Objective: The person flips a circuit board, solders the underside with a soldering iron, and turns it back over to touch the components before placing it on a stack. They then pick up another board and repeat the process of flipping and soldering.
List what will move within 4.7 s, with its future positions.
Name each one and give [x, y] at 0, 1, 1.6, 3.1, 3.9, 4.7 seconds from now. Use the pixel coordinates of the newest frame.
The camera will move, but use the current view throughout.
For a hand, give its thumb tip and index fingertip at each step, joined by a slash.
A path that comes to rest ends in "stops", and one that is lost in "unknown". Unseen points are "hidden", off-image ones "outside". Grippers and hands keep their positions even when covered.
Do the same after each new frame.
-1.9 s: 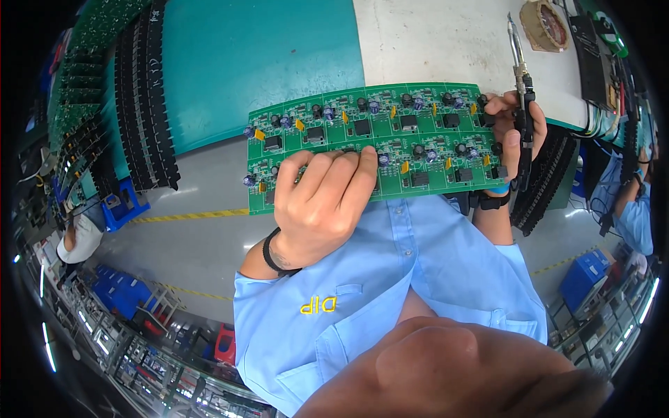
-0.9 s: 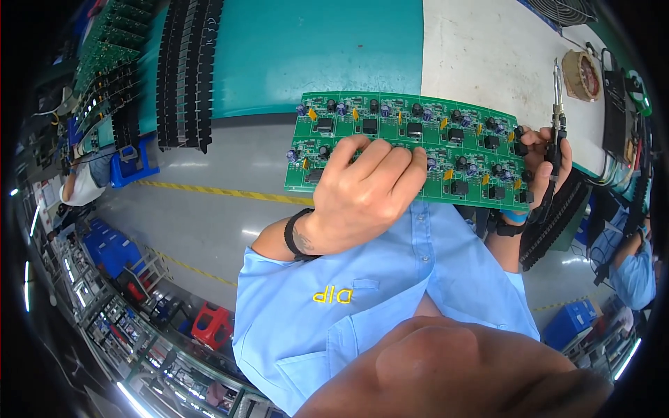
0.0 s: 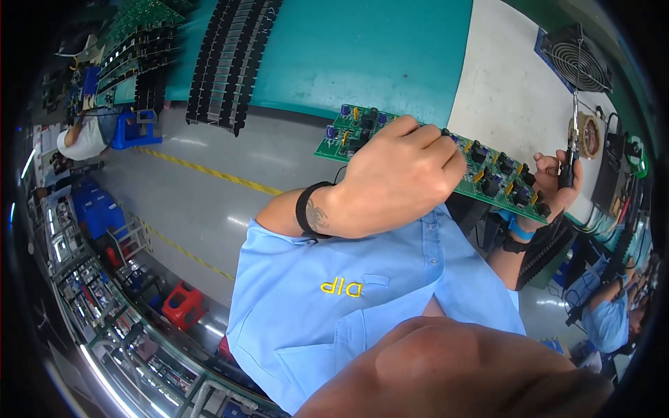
green circuit board: [444, 159] outside [480, 34] [463, 44] [466, 38] [472, 67]
black soldering iron: [572, 155] [578, 161] [547, 134] [540, 129] [546, 131] [577, 176]
left hand: [433, 173]/[442, 161] [433, 47]/[419, 27] [477, 17]/[469, 7] [463, 15]/outside [470, 21]/[461, 3] [460, 41]/[460, 31]
right hand: [570, 198]/[575, 159] [573, 167]/[587, 154] [515, 149]/[543, 138] [522, 146]/[537, 130] [525, 147]/[541, 133] [553, 179]/[573, 174]

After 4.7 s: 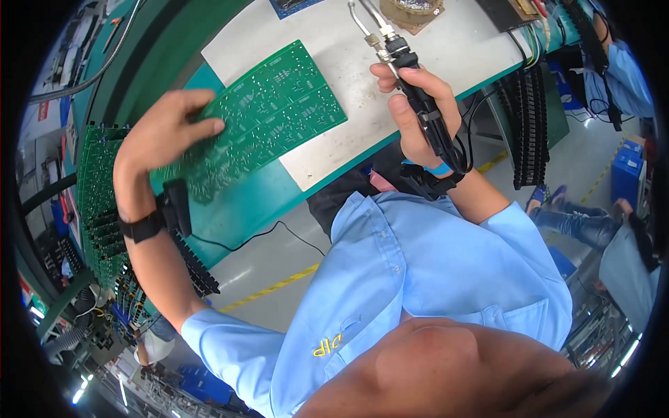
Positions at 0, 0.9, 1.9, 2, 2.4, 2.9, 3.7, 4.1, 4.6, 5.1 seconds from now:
green circuit board: [251, 120] [266, 113] [243, 105] [238, 101] stops
black soldering iron: [403, 63] [342, 67] [334, 81] [333, 82] [334, 85] [351, 72] stops
left hand: [219, 128]/[215, 116] [226, 159]/[201, 167] [204, 116]/[191, 102] [205, 116]/[195, 97] [225, 120]/[200, 99] [221, 112]/[202, 92] [208, 111]/[204, 92] [206, 112]/[202, 93] [203, 111]/[200, 84] [205, 113]/[205, 93]
right hand: [386, 102]/[395, 71] [343, 113]/[336, 77] [338, 134]/[328, 94] [340, 138]/[328, 99] [338, 138]/[327, 102] [348, 122]/[339, 83] [357, 112]/[350, 78] [357, 112]/[351, 78] [361, 107]/[352, 79] [360, 103]/[352, 77]

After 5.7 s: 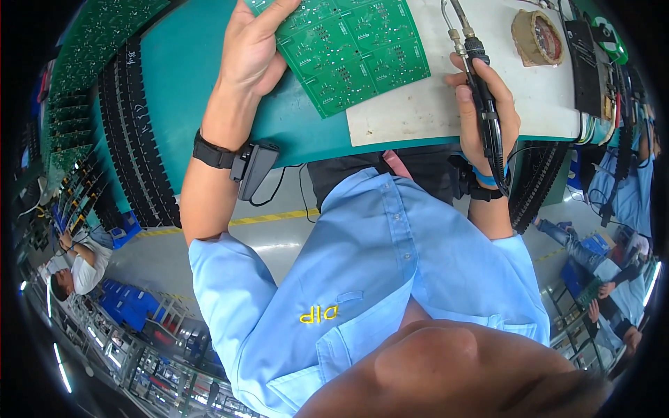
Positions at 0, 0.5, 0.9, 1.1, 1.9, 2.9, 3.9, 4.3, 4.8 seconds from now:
green circuit board: [332, 16] [333, 13] [333, 11] [333, 11] outside outside [331, 4] [336, 7] [340, 10]
black soldering iron: [477, 56] [477, 57] [476, 58] [477, 58] [461, 60] [469, 57] [479, 60] stops
right hand: [462, 88]/[474, 60] [462, 89]/[474, 61] [462, 89]/[474, 61] [463, 90]/[474, 61] [441, 90]/[458, 63] [449, 88]/[463, 62] [461, 87]/[473, 61] stops

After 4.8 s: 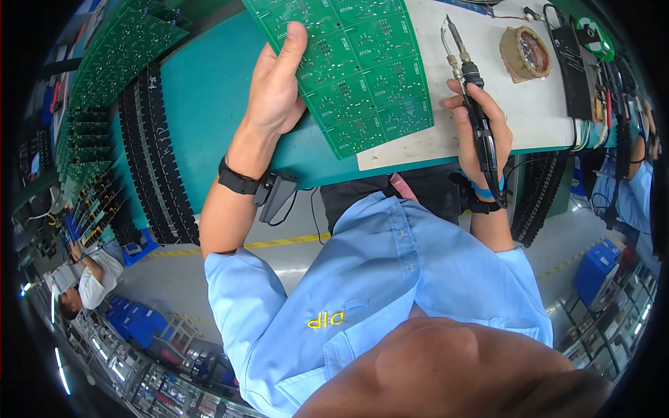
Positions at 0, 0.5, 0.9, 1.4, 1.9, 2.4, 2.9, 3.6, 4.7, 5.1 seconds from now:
black soldering iron: [473, 82] [483, 106] [415, 133] [408, 130] [410, 128] [411, 131] [431, 133] [547, 105] [461, 81] [463, 87]
left hand: [295, 25]/[330, 18] [284, 25]/[314, 13] [295, 26]/[312, 23] [296, 28]/[312, 23] [296, 28]/[314, 28] [296, 28]/[314, 28] [290, 28]/[310, 28] [273, 24]/[314, 38] [285, 29]/[311, 21] [285, 27]/[319, 20]
right hand: [460, 110]/[468, 85] [464, 140]/[484, 108] [412, 166]/[416, 141] [409, 162]/[411, 139] [409, 162]/[411, 136] [411, 166]/[414, 139] [430, 164]/[437, 134] [533, 96]/[553, 89] [432, 118]/[458, 82] [430, 122]/[462, 91]

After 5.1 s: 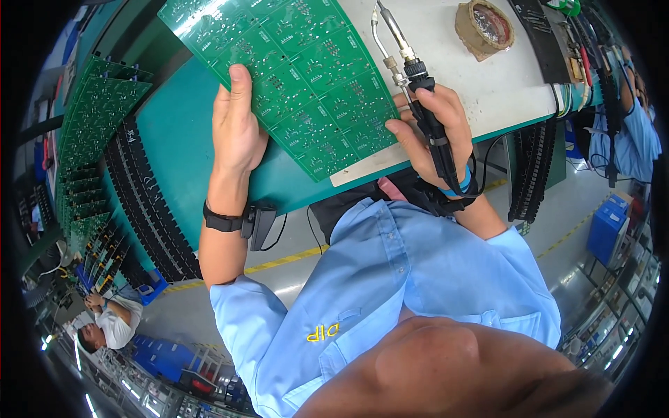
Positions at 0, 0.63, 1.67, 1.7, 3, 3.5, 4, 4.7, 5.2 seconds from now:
green circuit board: [291, 68] [290, 68] [308, 75] [307, 76] [319, 87] [314, 90] [315, 91] [314, 96] [319, 101]
left hand: [230, 66]/[264, 49] [228, 71]/[264, 49] [243, 75]/[259, 45] [241, 74]/[259, 45] unknown
right hand: [396, 123]/[418, 87] [396, 127]/[421, 99] [400, 122]/[424, 87] [401, 122]/[424, 87] [405, 123]/[430, 87] [405, 123]/[431, 86] [405, 124]/[431, 88] [401, 127]/[429, 90] [402, 130]/[427, 93]

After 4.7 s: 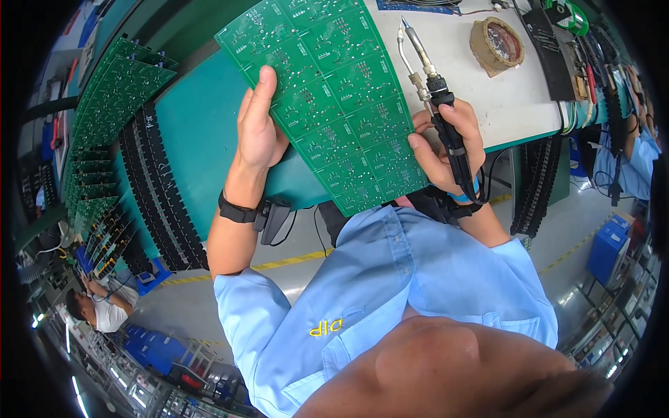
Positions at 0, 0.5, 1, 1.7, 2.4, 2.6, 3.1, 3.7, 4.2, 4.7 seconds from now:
green circuit board: [337, 99] [340, 104] [344, 103] [340, 113] stops
black soldering iron: [441, 96] [440, 97] [439, 93] [425, 95] [424, 96] [435, 91] stops
left hand: [263, 68]/[302, 53] [274, 74]/[302, 61] [293, 84]/[306, 63] [282, 74]/[299, 58] [288, 76]/[305, 62] [284, 73]/[307, 60] [251, 70]/[300, 53] [247, 68]/[304, 51] [250, 75]/[303, 56] [253, 75]/[297, 55]
right hand: [414, 135]/[442, 101] [414, 138]/[440, 104] [411, 134]/[438, 101] [406, 132]/[421, 100] [406, 133]/[422, 101] [410, 132]/[431, 98] [411, 135]/[434, 100] stops

